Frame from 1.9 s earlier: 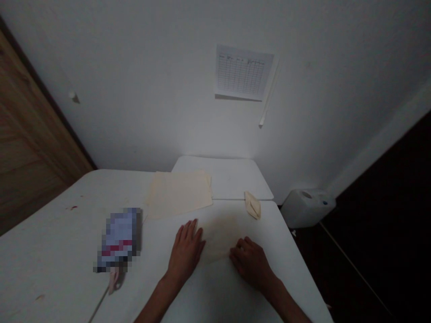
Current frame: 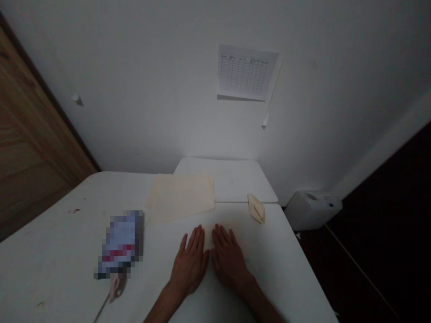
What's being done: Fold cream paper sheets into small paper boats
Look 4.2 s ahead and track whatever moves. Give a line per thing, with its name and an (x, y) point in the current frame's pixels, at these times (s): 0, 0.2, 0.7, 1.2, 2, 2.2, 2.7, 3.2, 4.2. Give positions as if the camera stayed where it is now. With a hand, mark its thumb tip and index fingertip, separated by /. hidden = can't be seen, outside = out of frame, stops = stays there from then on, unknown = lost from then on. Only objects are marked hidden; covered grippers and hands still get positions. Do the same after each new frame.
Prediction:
left hand: (207, 251)/(207, 232) (205, 251)/(207, 231) (206, 251)/(206, 231) (229, 252)/(231, 233) (206, 249)/(204, 230) (208, 246)/(208, 231) (208, 241)/(210, 234) (209, 231)/(205, 220) (212, 228)/(211, 221)
right hand: (213, 251)/(212, 231) (209, 252)/(209, 232) (231, 241)/(232, 224) (232, 240)/(232, 224) (236, 238)/(235, 222) (241, 245)/(238, 238) (240, 240)/(240, 231) (236, 228)/(239, 219) (231, 232)/(237, 213)

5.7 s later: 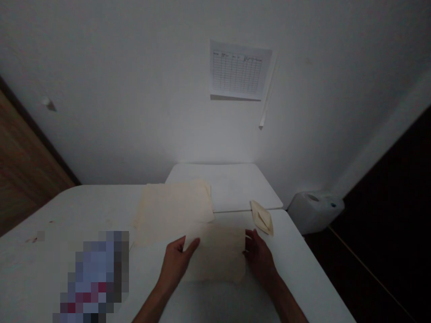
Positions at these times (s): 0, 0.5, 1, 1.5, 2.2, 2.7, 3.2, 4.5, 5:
cream paper sheet: (214, 253) (216, 249) (210, 245) (204, 246) (222, 264) (225, 272) (227, 276) stops
left hand: (200, 240)/(201, 241) (199, 240)/(198, 241) (200, 241)/(199, 234) (199, 243)/(206, 239) (220, 253)/(220, 258) (214, 249)/(213, 257) stops
right hand: (250, 233)/(236, 233) (244, 230)/(231, 230) (231, 244)/(228, 236) (210, 271)/(210, 242) (226, 243)/(230, 227) (224, 249)/(228, 231) (223, 250)/(228, 233) (223, 251)/(227, 238) (223, 253)/(227, 241)

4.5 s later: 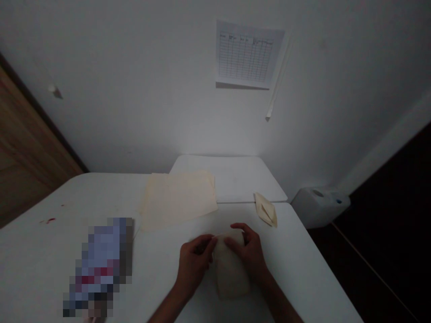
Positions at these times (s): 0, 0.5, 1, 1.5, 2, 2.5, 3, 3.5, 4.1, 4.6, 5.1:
cream paper sheet: (230, 265) (230, 266) (225, 280) (223, 285) (226, 276) (226, 273) (228, 272) (228, 273) (221, 270) stops
left hand: (218, 239)/(217, 242) (217, 239)/(216, 242) (217, 241)/(216, 249) (217, 243)/(215, 250) (215, 241)/(215, 247) (214, 239)/(214, 244) (216, 238)/(214, 245) (217, 239)/(216, 244) (209, 241)/(210, 244) (210, 240)/(211, 241) (208, 247)/(209, 241)
right hand: (226, 240)/(230, 228) (226, 242)/(230, 230) (228, 249)/(235, 249) (234, 253)/(241, 257) (233, 242)/(235, 230) (236, 233)/(236, 229) (236, 232)/(236, 239) (236, 234)/(236, 240) (232, 238)/(232, 242) (227, 243)/(220, 243) (226, 246)/(217, 240)

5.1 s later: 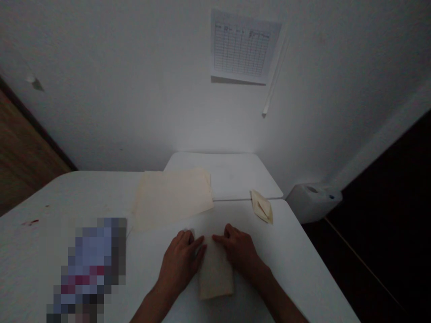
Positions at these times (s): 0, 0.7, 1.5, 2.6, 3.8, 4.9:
left hand: (204, 245)/(205, 239) (204, 250)/(215, 242) stops
right hand: (222, 243)/(213, 237) (219, 238)/(209, 233) (226, 233)/(225, 235) (227, 241)/(223, 235) (232, 261)/(224, 234) (236, 289)/(225, 233)

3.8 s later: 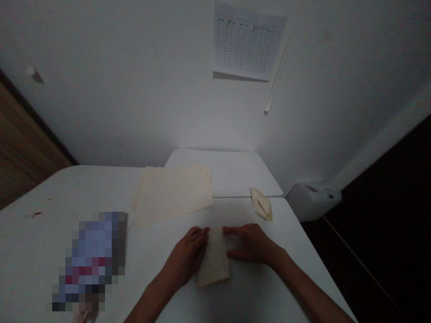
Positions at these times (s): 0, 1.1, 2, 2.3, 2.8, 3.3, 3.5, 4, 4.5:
cream paper sheet: (214, 257) (215, 257) (217, 253) (217, 254) (217, 247) (216, 242) (220, 242) (216, 241) (222, 241)
left hand: (207, 244)/(213, 241) (207, 247)/(212, 240) (216, 259)/(217, 234) (209, 260)/(211, 237) (204, 251)/(211, 243) (213, 252)/(216, 230) (214, 252)/(216, 229) (211, 251)/(217, 230) (219, 260)/(215, 229)
right hand: (231, 257)/(224, 230) (234, 284)/(225, 230) (233, 282)/(226, 230) (237, 266)/(228, 226) (229, 248)/(221, 239) (221, 253)/(219, 230) (230, 252)/(229, 228) (221, 263)/(217, 236) (238, 261)/(237, 236)

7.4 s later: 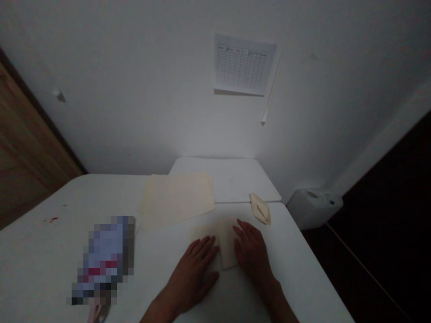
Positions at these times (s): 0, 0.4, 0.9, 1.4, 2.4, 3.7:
left hand: (213, 274)/(221, 248) (215, 275)/(219, 257) (203, 280)/(208, 269) (191, 279)/(204, 268) (196, 264)/(207, 258) (214, 237)/(214, 239)
right hand: (239, 240)/(232, 227) (228, 250)/(224, 245) (228, 250)/(224, 248) (229, 267)/(224, 256) (228, 270)/(219, 250) (227, 269)/(222, 247)

